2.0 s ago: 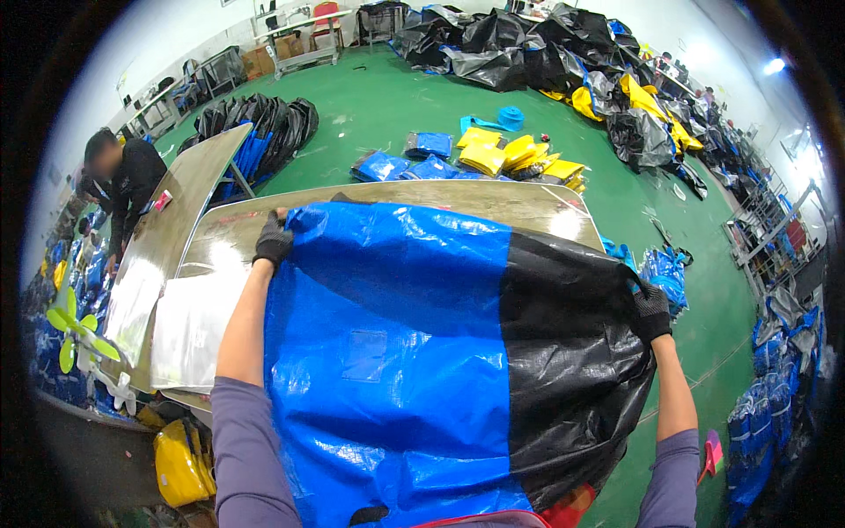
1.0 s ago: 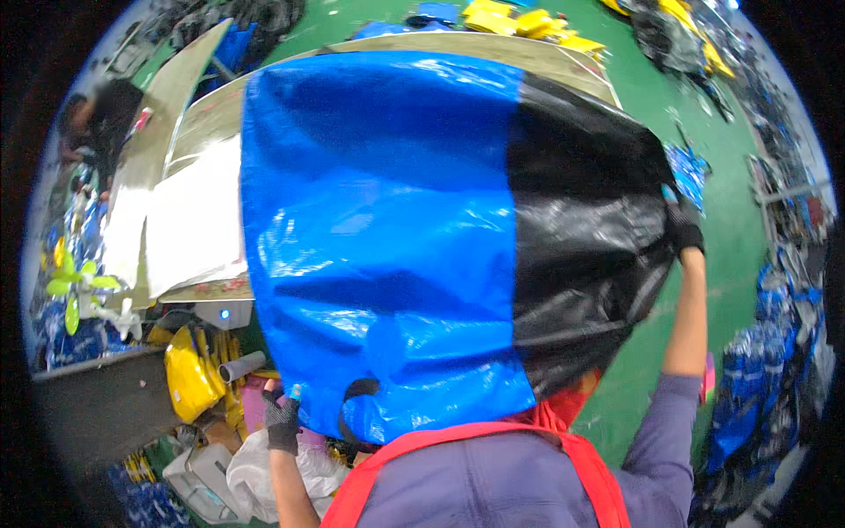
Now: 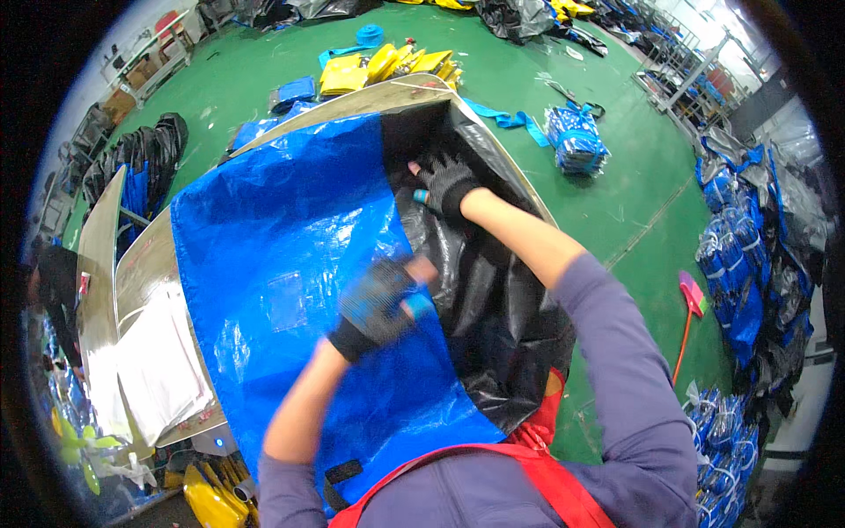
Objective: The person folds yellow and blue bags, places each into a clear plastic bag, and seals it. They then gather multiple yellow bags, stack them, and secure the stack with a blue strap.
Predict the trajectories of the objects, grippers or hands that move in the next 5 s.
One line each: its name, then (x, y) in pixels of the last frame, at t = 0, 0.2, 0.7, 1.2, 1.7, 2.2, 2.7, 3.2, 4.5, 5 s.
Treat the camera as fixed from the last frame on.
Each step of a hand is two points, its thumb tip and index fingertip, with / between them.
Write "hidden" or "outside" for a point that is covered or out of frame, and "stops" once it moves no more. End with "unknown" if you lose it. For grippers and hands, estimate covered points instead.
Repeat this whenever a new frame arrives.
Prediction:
blue and black tarp bag: (376, 290) (368, 282) (362, 310) (371, 316) (389, 315) (381, 287) (355, 278) (359, 289) (398, 280) (430, 228)
left hand: (414, 320)/(415, 288) (365, 271)/(360, 234) (287, 269)/(282, 246) (261, 290)/(245, 257) (369, 280)/(365, 234) (475, 298)/(491, 256) (243, 379)/(256, 363) (225, 400)/(214, 390) (409, 303)/(424, 270) (434, 260)/(437, 223)
right hand: (419, 199)/(413, 165) (437, 207)/(429, 180) (434, 222)/(414, 204) (442, 241)/(424, 197) (473, 313)/(454, 278) (514, 324)/(496, 298) (455, 233)/(462, 224) (471, 234)/(480, 227) (476, 236)/(481, 213) (420, 211)/(429, 194)

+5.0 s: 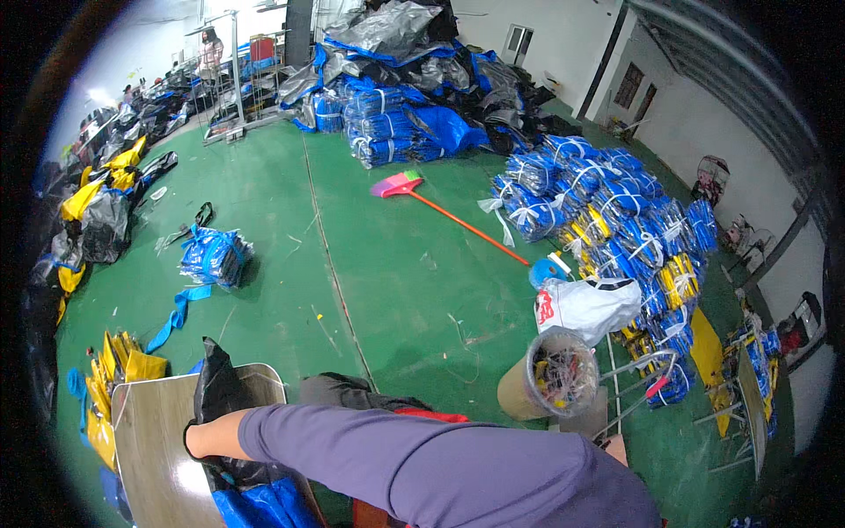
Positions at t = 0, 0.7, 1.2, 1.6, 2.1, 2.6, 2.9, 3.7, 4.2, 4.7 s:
blue and black tarp bag: (244, 455) (283, 516) (263, 521) outside outside outside outside outside outside outside
left hand: (266, 479)/(235, 465) outside (272, 476)/(226, 476) (271, 469)/(230, 463) outside outside outside outside outside (323, 510)/(287, 483)
right hand: (227, 461)/(216, 442) (234, 459)/(221, 433) (224, 425)/(204, 409) (227, 423)/(214, 400) outside (242, 515)/(228, 489) (171, 491)/(175, 489) outside outside outside

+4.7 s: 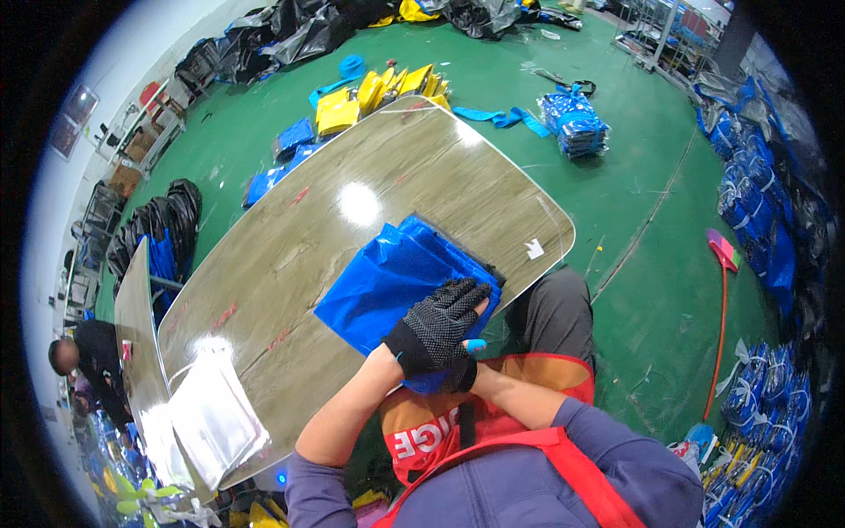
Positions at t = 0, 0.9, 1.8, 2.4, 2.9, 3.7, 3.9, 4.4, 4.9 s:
blue and black tarp bag: (403, 290) (415, 305) (410, 289) (456, 259) (472, 326) (424, 403) (424, 382) (434, 382) (446, 394)
clear plastic bag: hidden hidden (210, 421) (295, 329) (311, 323) (329, 316) (323, 309) (351, 288) (433, 260)
left hand: (473, 345)/(484, 299) (401, 249)/(401, 221) (236, 384)/(234, 384) (348, 333)/(341, 331) (368, 333)/(361, 326) (363, 376)/(358, 361) (369, 379)/(357, 360) (373, 372)/(359, 355) (386, 365)/(366, 341)
right hand: (409, 382)/(396, 348) (431, 310)/(435, 253) (451, 283)/(446, 267) (507, 258)/(497, 249) (519, 303)/(508, 283) (412, 325)/(407, 320) (410, 332)/(407, 323) (431, 327)/(431, 324) (505, 339)/(498, 333)

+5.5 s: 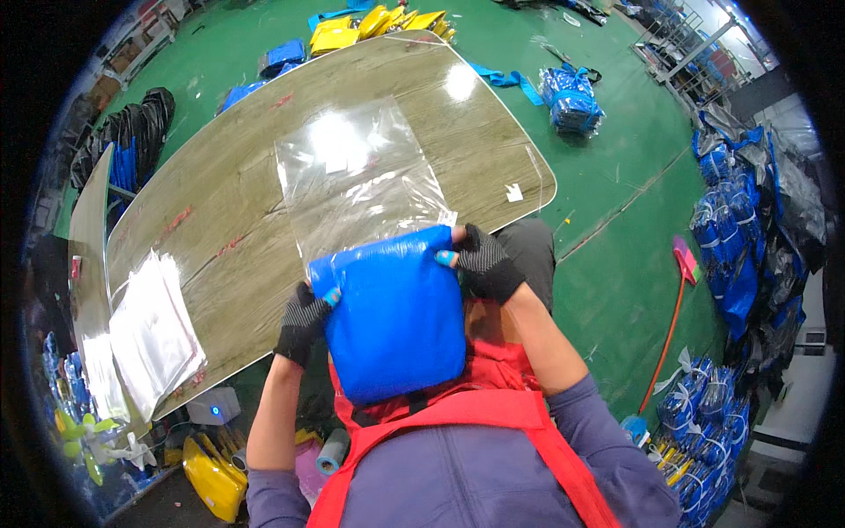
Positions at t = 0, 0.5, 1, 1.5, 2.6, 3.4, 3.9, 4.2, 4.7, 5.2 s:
blue and black tarp bag: (392, 314) (399, 320) (395, 321) (396, 324) (404, 343) (388, 328) (401, 331) (389, 326) (401, 325) (399, 337)
clear plastic bag: (363, 191) (343, 187) (335, 194) (357, 198) (368, 234) (354, 254) (391, 299) (374, 264) (384, 258) (386, 277)
left hand: (337, 293)/(325, 278) (361, 267)/(337, 243) (366, 259)/(363, 251) (370, 286)/(374, 267) (321, 325)/(319, 318) (355, 352)/(351, 347) (362, 370)/(360, 356) (355, 344)/(355, 328) (360, 350)/(357, 330) (371, 357)/(365, 333)
right hand: (441, 255)/(441, 244) (422, 240)/(429, 230) (418, 242)/(425, 240) (443, 267)/(444, 264) (452, 305)/(449, 299) (453, 351)/(434, 346) (441, 314)/(436, 298) (418, 368)/(404, 335) (432, 339)/(422, 311) (448, 352)/(431, 319)

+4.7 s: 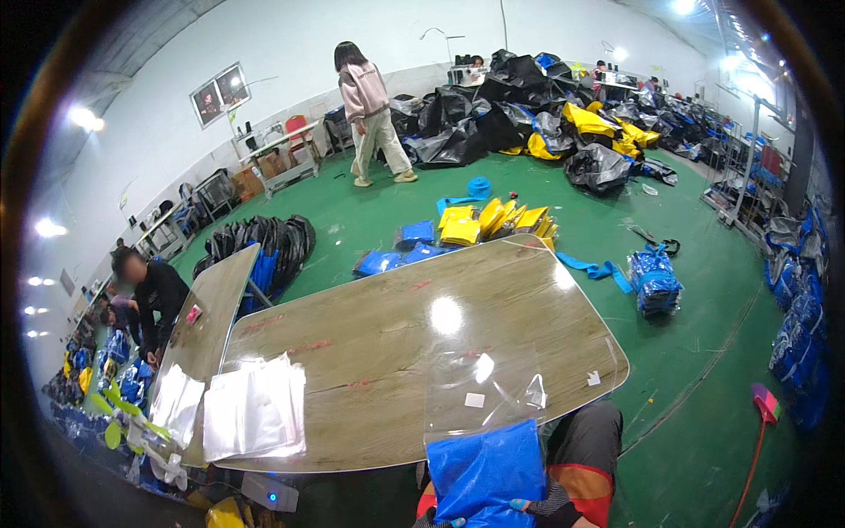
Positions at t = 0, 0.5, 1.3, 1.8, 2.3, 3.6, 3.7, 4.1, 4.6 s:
blue and black tarp bag: (486, 475) (482, 482) (492, 492) (485, 494) (486, 495) (494, 491) (508, 488) (464, 464) (466, 471)
clear plastic bag: (485, 422) (483, 435) (481, 444) (484, 460) (483, 477) (500, 489) (512, 498) (459, 476) (458, 491)
left hand: (446, 487)/(447, 474) (454, 492)/(453, 476) (442, 497)/(443, 493) (454, 494)/(452, 475) (457, 501)/(456, 488) (453, 497)/(459, 469) (457, 487)/(481, 481) (411, 448)/(433, 438) (453, 486)/(455, 434)
right hand: (509, 487)/(506, 469) (519, 495)/(512, 473) (528, 490)/(521, 483) (523, 491)/(518, 465) (532, 481)/(531, 476) (555, 426)/(527, 428) (526, 421)/(510, 412) (529, 443)/(523, 397) (511, 497)/(497, 408)

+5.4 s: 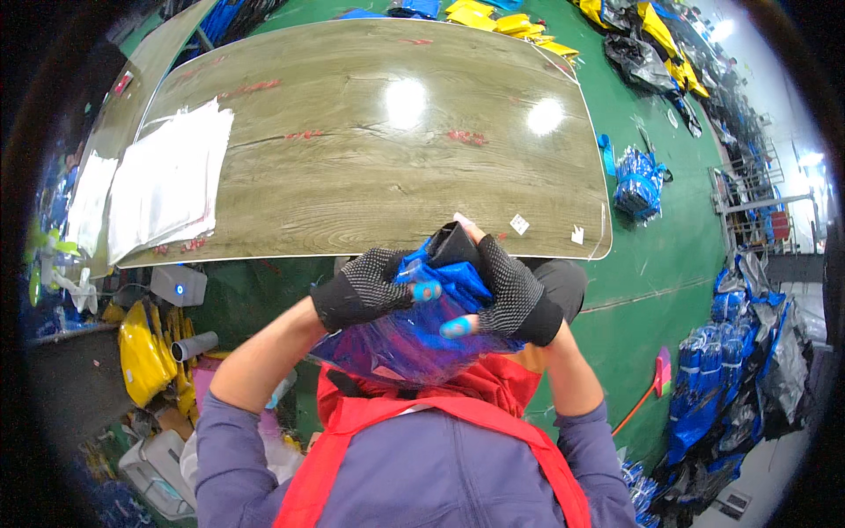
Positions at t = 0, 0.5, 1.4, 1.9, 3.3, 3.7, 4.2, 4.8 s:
blue and black tarp bag: (416, 310) (428, 322) (451, 319) (442, 319) (431, 326) (461, 331) stops
clear plastic bag: (409, 330) (419, 338) (448, 332) (436, 333) (431, 324) (461, 331) (463, 329) (459, 321)
left hand: (430, 296)/(432, 282) (405, 296)/(423, 281) (393, 267)/(397, 229) (390, 262)/(388, 236) (416, 213)/(412, 219) (434, 276)/(442, 266) (444, 276)/(445, 276) (460, 230)/(464, 234)
right hand: (454, 319)/(456, 232) (481, 323)/(481, 245) (453, 286)/(422, 247) (507, 295)/(504, 260) (479, 251)/(485, 236) (488, 292)/(481, 244) (499, 280)/(479, 245) (478, 242)/(483, 237)

